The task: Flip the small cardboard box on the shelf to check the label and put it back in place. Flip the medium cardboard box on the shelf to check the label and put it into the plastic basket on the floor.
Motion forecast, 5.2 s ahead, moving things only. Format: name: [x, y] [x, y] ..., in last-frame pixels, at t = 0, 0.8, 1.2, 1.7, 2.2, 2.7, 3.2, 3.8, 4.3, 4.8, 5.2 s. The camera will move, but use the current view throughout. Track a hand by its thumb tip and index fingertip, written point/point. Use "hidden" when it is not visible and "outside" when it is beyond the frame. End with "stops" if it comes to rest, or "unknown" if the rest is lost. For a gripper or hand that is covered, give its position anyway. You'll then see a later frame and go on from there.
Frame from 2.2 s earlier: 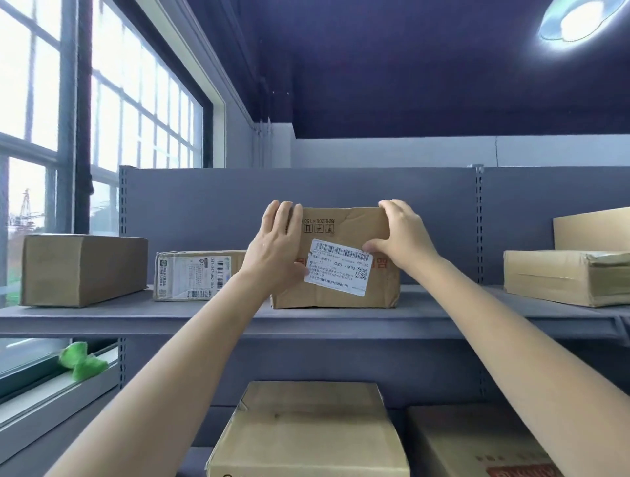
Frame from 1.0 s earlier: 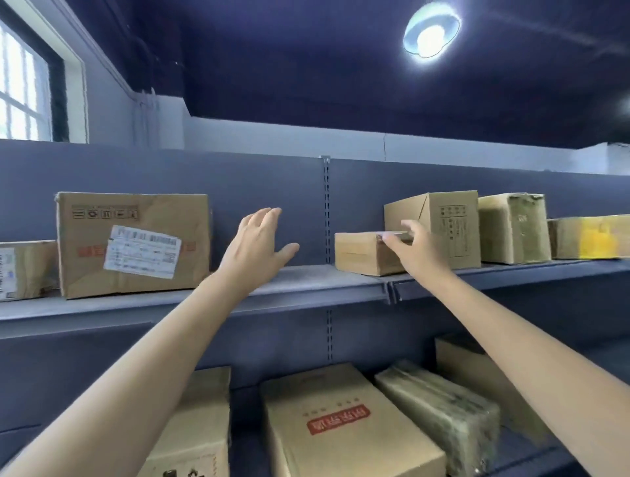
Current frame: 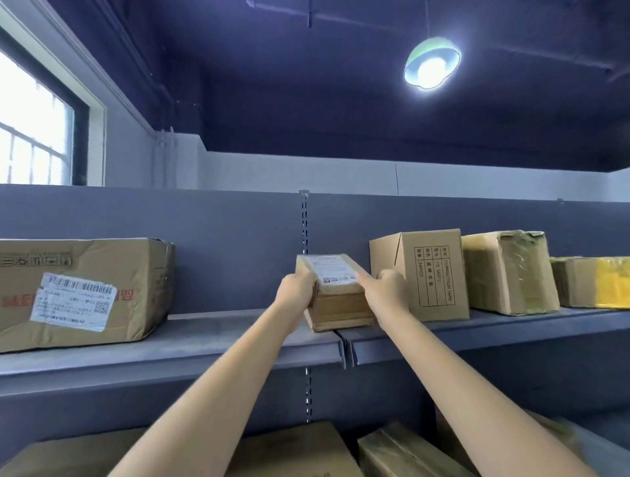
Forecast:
small cardboard box with blue-edged label: [337, 291] [221, 297] [216, 294] [234, 312] [236, 306] [236, 300] [230, 298] stops
cardboard box with black handwriting and printed table: [421, 274] [421, 274] [421, 274] [421, 274] [421, 274] [421, 274] [421, 274] [421, 274] [404, 273] [370, 268] [366, 282]
left hand: [308, 282]/[318, 285] [183, 330]/[189, 303] [178, 306]/[160, 282] [176, 312]/[142, 271] [214, 300]/[211, 264] [218, 295]/[215, 265] [219, 296]/[211, 253] [377, 272]/[354, 241] [417, 269]/[400, 268] [382, 283]/[360, 275] [336, 227]/[320, 249]
right hand: [358, 271]/[372, 286] [241, 341]/[263, 316] [263, 301]/[264, 279] [274, 280]/[257, 268] [262, 295]/[266, 259] [259, 289]/[261, 262] [256, 286]/[271, 245] [458, 280]/[477, 257] [429, 286]/[429, 275] [420, 279]/[420, 249] [420, 307]/[423, 260]

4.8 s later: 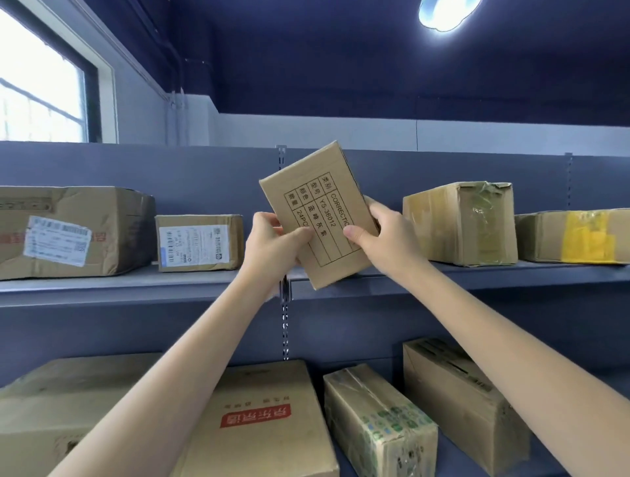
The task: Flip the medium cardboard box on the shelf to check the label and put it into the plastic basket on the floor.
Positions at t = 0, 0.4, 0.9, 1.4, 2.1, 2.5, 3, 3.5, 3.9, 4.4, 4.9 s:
cardboard box with black handwriting and printed table: [320, 216] [309, 229] [300, 236] [306, 241] [302, 257] [303, 318] [278, 313] outside outside outside outside
left hand: [307, 225]/[292, 218] [243, 166]/[241, 189] [268, 218]/[263, 211] [261, 261]/[263, 259] [261, 308]/[245, 302] [209, 303]/[221, 286] [109, 339]/[137, 313] outside outside outside outside
right hand: [345, 222]/[352, 194] [333, 245]/[342, 202] [328, 246]/[360, 215] [337, 276]/[338, 252] [333, 305]/[339, 285] [392, 315]/[373, 311] [380, 359]/[354, 340] outside outside outside outside

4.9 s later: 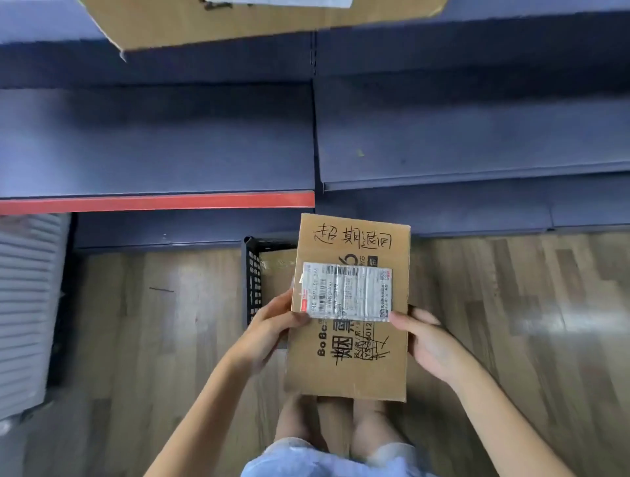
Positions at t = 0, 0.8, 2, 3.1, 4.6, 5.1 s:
cardboard box with black handwriting and printed table: [349, 305] [362, 279] [352, 275] [348, 279] [349, 275] hidden
left hand: [309, 318]/[317, 293] [335, 288]/[338, 280] [341, 295]/[333, 284] [333, 303]/[330, 284] [324, 289]/[318, 266] unknown
right hand: [385, 318]/[377, 305] [381, 287]/[380, 283] [360, 292]/[379, 269] [357, 294]/[373, 272] [352, 285]/[368, 261] unknown

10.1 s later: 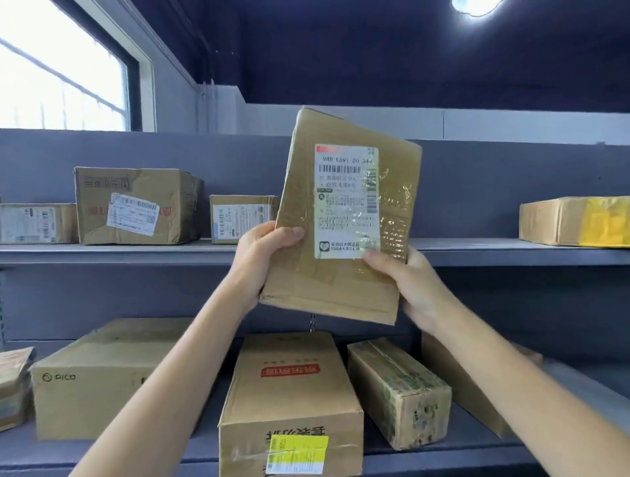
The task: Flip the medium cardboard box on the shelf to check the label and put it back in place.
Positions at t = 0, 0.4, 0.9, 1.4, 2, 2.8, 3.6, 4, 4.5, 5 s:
clear-taped cardboard box with greenish label: [344, 216] [361, 179] [356, 201] [354, 224] [357, 212] [334, 200] [337, 210] [332, 217] [331, 215] [342, 217]
left hand: [301, 235]/[309, 234] [324, 200]/[330, 199] [328, 205]/[317, 183] [336, 221]/[326, 194] [344, 224]/[325, 192] [318, 242]/[322, 240] [305, 214]/[288, 157] [305, 218]/[293, 165] [300, 208]/[284, 170] [307, 211]/[292, 179]
right hand: [366, 254]/[362, 239] [387, 196]/[391, 182] [394, 190]/[396, 175] [379, 202]/[385, 184] [392, 164]/[387, 169] [370, 163]/[360, 143] [376, 201]/[380, 156] [369, 207]/[370, 167] [368, 205]/[379, 160] [402, 214]/[418, 177]

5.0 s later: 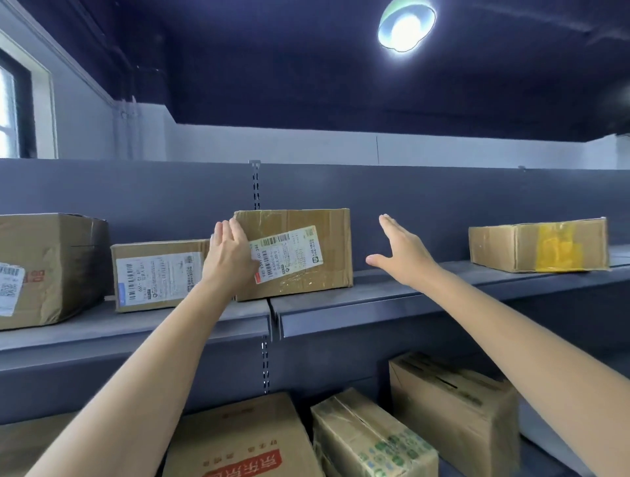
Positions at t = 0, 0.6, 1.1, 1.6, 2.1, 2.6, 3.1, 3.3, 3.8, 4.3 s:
clear-taped cardboard box with greenish label: [293, 253] [275, 250] stops
cardboard box with yellow tape: [541, 245] [541, 245] outside outside outside [581, 330] [588, 322] [619, 313] outside [596, 243]
left hand: [252, 257]/[230, 218] [437, 228]/[428, 218] [536, 236]/[517, 238] [526, 238]/[501, 220] [486, 336]/[455, 319] [456, 387]/[435, 357] [462, 385]/[441, 357] [467, 367]/[453, 344] [491, 282]/[501, 279] [523, 300]/[510, 290]
right hand: [367, 255]/[380, 211] [572, 235]/[588, 202] [580, 241]/[587, 233] [582, 260]/[586, 235] [599, 352]/[547, 327] [541, 372]/[528, 332] [550, 361]/[527, 309] [556, 338]/[537, 298] [539, 240]/[542, 197] [504, 220]/[498, 188]

